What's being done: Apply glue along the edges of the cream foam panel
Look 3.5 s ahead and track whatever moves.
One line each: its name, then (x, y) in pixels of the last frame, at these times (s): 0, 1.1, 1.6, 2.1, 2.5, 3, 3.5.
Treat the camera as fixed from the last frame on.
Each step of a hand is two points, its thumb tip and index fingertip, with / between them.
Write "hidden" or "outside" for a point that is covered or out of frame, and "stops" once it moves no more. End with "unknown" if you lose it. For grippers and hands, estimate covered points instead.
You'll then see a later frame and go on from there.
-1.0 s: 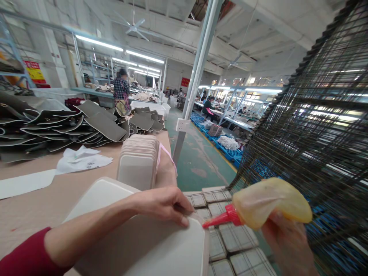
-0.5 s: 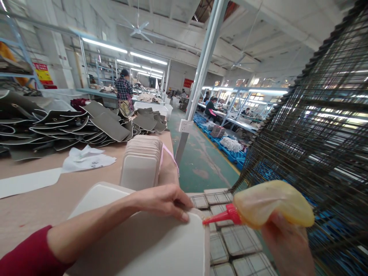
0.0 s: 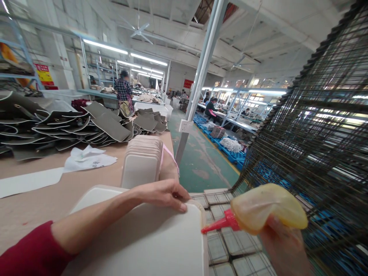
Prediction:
cream foam panel: (141, 238) (143, 233) (142, 226) (151, 226) (157, 224) (158, 222) (160, 218)
yellow glue bottle with red nozzle: (263, 209) hidden hidden hidden (261, 205) (248, 201) (246, 205)
left hand: (191, 214)/(185, 217) (185, 196)/(187, 202) (181, 187)/(181, 192) (178, 178)/(179, 178) (176, 175)/(173, 176) (173, 171)/(168, 173) (174, 168)/(169, 169)

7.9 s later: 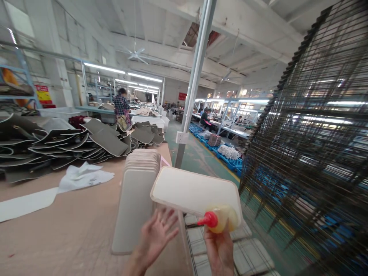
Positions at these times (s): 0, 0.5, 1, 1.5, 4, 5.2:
cream foam panel: hidden (207, 204) (188, 231) (170, 251) (164, 227) (168, 236)
yellow glue bottle with red nozzle: hidden hidden outside (294, 224) (309, 254) hidden
left hand: (161, 212)/(167, 209) (220, 195)/(228, 179) (211, 212)/(211, 212) (188, 222)/(193, 227) (180, 204)/(191, 207) (179, 202)/(189, 195)

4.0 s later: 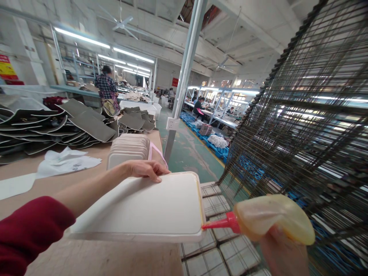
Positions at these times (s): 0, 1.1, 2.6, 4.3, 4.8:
cream foam panel: (147, 205) (152, 213) (156, 207) (170, 197) (171, 189)
yellow glue bottle with red nozzle: (269, 219) hidden (230, 197) (237, 211) (239, 216)
left hand: (163, 185)/(175, 187) (164, 183)/(175, 177) (163, 176)/(170, 170) (174, 163)/(176, 161) (173, 160)/(174, 159)

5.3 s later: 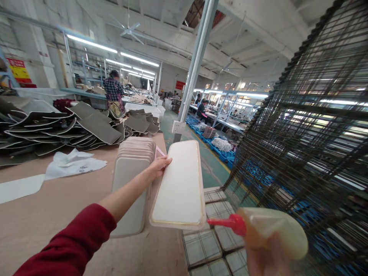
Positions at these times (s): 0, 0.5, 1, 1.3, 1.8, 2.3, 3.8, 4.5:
cream foam panel: (180, 184) (177, 196) (176, 195) (179, 199) (182, 203) (181, 198) (182, 194) (180, 194)
yellow glue bottle with red nozzle: (269, 230) (253, 188) (262, 205) (260, 190) (237, 187) (218, 214) (221, 203) (219, 179)
left hand: (175, 160)/(176, 157) (180, 165)/(182, 160) (180, 166)/(181, 159) (183, 171)/(185, 163) (190, 176)/(193, 167) (177, 174)/(186, 160) stops
right hand: (272, 226)/(265, 217) (255, 189)/(266, 183) (263, 207)/(264, 201) (261, 195)/(271, 188) (239, 187)/(248, 182) (225, 208)/(232, 200) (226, 196)/(234, 190) (221, 180)/(229, 176)

